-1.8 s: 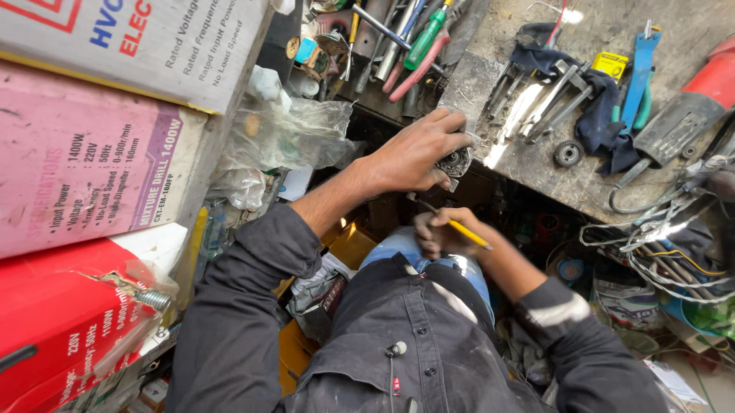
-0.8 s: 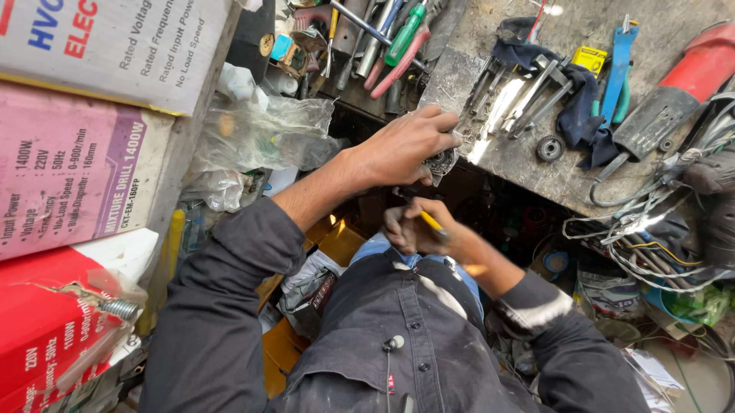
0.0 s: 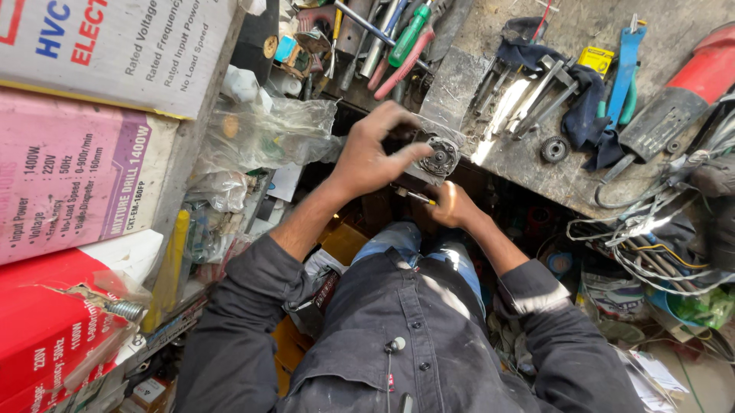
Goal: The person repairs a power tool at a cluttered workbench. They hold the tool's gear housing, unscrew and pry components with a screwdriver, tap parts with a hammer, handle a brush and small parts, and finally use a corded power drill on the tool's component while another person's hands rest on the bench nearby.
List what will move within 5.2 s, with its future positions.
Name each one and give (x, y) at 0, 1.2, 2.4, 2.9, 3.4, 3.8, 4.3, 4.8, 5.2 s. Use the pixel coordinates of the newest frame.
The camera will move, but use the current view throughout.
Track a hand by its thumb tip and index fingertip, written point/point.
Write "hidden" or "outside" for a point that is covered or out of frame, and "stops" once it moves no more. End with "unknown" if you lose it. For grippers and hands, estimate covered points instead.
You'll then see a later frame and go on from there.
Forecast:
yellow-handled screwdriver: (427, 201) (607, 100) (590, 126) stops
steel claw hammer: hidden hidden hidden outside (601, 142) (464, 154) (527, 173) (471, 143) (462, 161)
left hand: (424, 156)/(419, 129) (427, 137)/(433, 159) (430, 137)/(444, 152) (431, 132)/(444, 141) (433, 131)/(448, 137) stops
right hand: (423, 205)/(419, 189) (590, 139)/(606, 109) outside outside (598, 140)/(605, 120) (453, 179)/(456, 146) (463, 169)/(451, 147) (462, 157)/(464, 132) (451, 173)/(451, 138)

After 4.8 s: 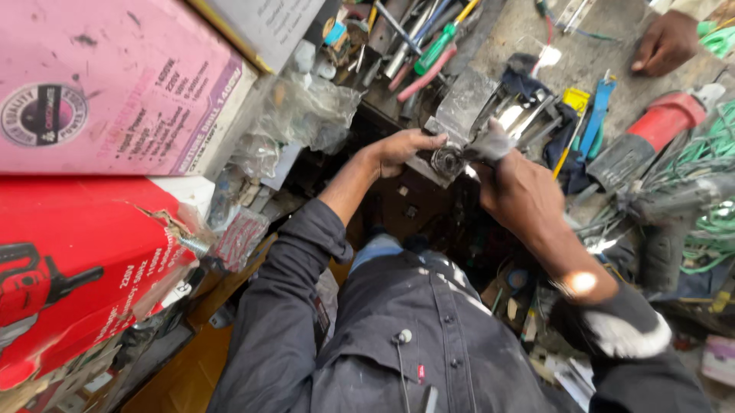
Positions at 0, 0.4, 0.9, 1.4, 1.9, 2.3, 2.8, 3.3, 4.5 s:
round metal bearing housing: (448, 161) (446, 161) (448, 159) (444, 158) (444, 158) (444, 158) (513, 173) (559, 141) (560, 139)
yellow-handled screwdriver: (567, 147) (567, 147) (567, 147) (567, 147) (567, 147) (567, 147) (567, 147) (578, 151) (448, 222)
steel claw hammer: (490, 149) (476, 165) (561, 174) (547, 197) (626, 181) (680, 159) (649, 181) (636, 186) (636, 186)
short steel spindle shaft: hidden hidden hidden (384, 134) (439, 160) hidden hidden hidden (416, 144)
left hand: (444, 138)/(455, 146) (442, 138)/(456, 145) (439, 132)/(435, 157) (406, 130)/(397, 137) (450, 165)/(443, 157) (462, 175)/(432, 160) (529, 190)/(503, 169) (549, 161)/(543, 130) (407, 153)/(410, 128)
right hand: (483, 159)/(487, 138) (466, 174)/(472, 143) (541, 179)/(570, 144) (533, 202)/(552, 175) (611, 197)/(651, 169) (664, 168)/(705, 136) (658, 174)/(697, 158) (561, 162)/(577, 165) (454, 232)/(457, 224)

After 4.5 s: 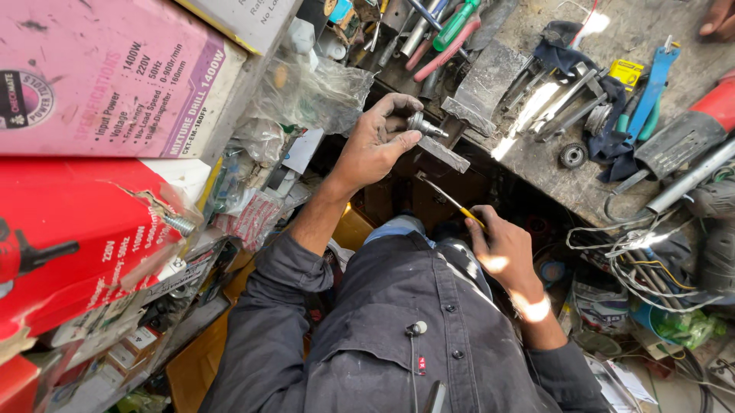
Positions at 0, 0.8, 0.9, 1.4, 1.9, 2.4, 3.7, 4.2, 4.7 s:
yellow-handled screwdriver: (463, 210) (460, 210) (461, 210) (456, 201) (405, 166) hidden (425, 167) (448, 181) (444, 186)
short steel spindle shaft: (427, 126) (435, 131) (436, 132) (439, 136) (445, 133) (481, 142) (479, 138) hidden hidden
small round ball bearing: (415, 120) (425, 125) (425, 127) (428, 130) (439, 129) hidden hidden hidden hidden
vise sliding jaw with screw handle: (442, 154) (442, 154) (442, 154) (448, 158) (449, 156) (452, 163) (454, 155) (463, 153) (485, 151)
left hand: (417, 136)/(420, 109) (424, 140)/(429, 114) (424, 140)/(428, 115) (428, 143)/(433, 118) (436, 144)/(449, 117) (460, 144)/(491, 132) (457, 138)/(498, 122) (459, 136)/(495, 127) (459, 138)/(487, 132)
right hand: (470, 221)/(475, 212) (466, 220)/(469, 213) (467, 220)/(470, 213) (450, 207)/(460, 196) (379, 139)/(363, 132) (397, 164)/(389, 157) (409, 158)/(411, 143) (432, 197)/(421, 211) (427, 173)/(404, 192)

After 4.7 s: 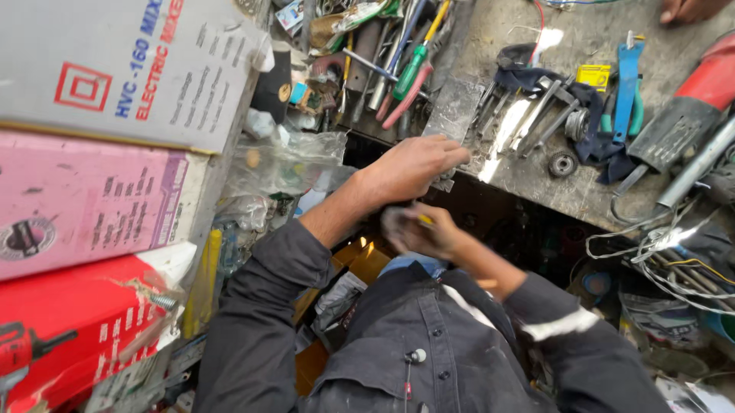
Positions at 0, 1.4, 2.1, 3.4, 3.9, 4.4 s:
yellow-handled screwdriver: (424, 219) hidden hidden (350, 176) (459, 205) (582, 237)
left hand: (431, 171)/(454, 162) (433, 171)/(448, 164) (433, 170)/(446, 165) (447, 180)/(450, 162) (465, 180)/(451, 157) (463, 178)/(436, 170)
right hand: (406, 210)/(389, 231) (372, 175)/(357, 167) (381, 175)/(369, 173) (354, 166)/(338, 179) (368, 252)/(362, 246) (544, 232)/(531, 238)

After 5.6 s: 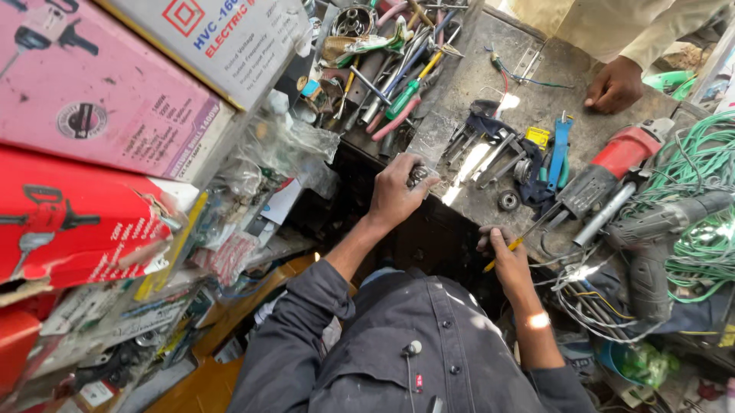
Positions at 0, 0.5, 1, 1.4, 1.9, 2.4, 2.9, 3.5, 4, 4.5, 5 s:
yellow-handled screwdriver: (516, 243) (496, 240) (520, 247) (556, 235) (482, 242) (432, 234) (422, 231) (437, 229) (439, 234) (441, 238) (539, 254)
short steel spindle shaft: (419, 174) (423, 181) (460, 187) (446, 185) (428, 181) (419, 182) (420, 181) hidden hidden hidden hidden
small round ball bearing: (419, 173) (423, 180) (459, 186) (495, 192) (534, 198) stops
vise sliding jaw with screw handle: hidden hidden (397, 181) (397, 181) hidden hidden hidden (416, 190) (416, 193) (404, 189) (393, 185)
left hand: (430, 178)/(421, 165) (434, 185)/(414, 179) (475, 193)/(458, 183) (542, 185)/(545, 180) (443, 181)/(436, 167) (428, 192)/(420, 176) (426, 187)/(419, 175) (423, 185)/(415, 175) (412, 184)/(415, 178) (462, 190)/(462, 178) (503, 186)/(509, 177)
right hand: (495, 227)/(482, 229) (474, 228)/(463, 230) (494, 235)/(481, 237) (536, 238)/(531, 244) (487, 256)/(478, 255) (435, 239)/(434, 234) (422, 234)/(425, 242) (421, 217)/(430, 228) (340, 172)/(334, 174) (431, 239)/(436, 240) (523, 262)/(531, 244)

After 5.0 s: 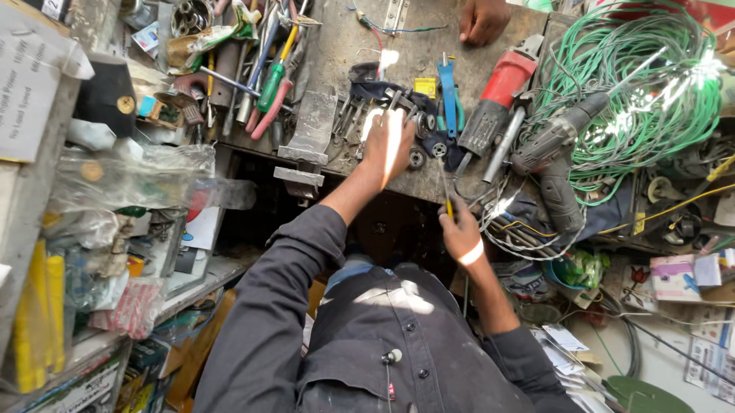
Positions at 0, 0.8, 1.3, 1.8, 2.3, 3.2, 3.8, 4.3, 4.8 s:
round metal bearing housing: (421, 122) (421, 122) (416, 113) (343, 150) (330, 151) (371, 104) (352, 108) (352, 103) (357, 104)
yellow-handled screwdriver: (448, 202) (460, 100) stops
dark navy rag: (427, 111) (427, 111) (427, 111) (409, 97) (418, 104) (399, 100) (359, 110) (370, 129) (373, 115)
left hand: (403, 144)/(405, 133) (371, 200)/(361, 182) (380, 182)/(370, 152) (326, 151)/(337, 133) (307, 145)/(323, 130) (343, 90)/(368, 90) (333, 88)/(348, 92) (346, 109)/(346, 85) (340, 102)/(349, 84)
right hand: (441, 213)/(445, 192) (439, 132)/(442, 103) (405, 135)/(412, 100) (404, 112)/(413, 89) (415, 88)/(419, 81) (394, 70)/(395, 61) (355, 99)/(345, 90) (362, 106)/(363, 106) (372, 104)/(372, 94)

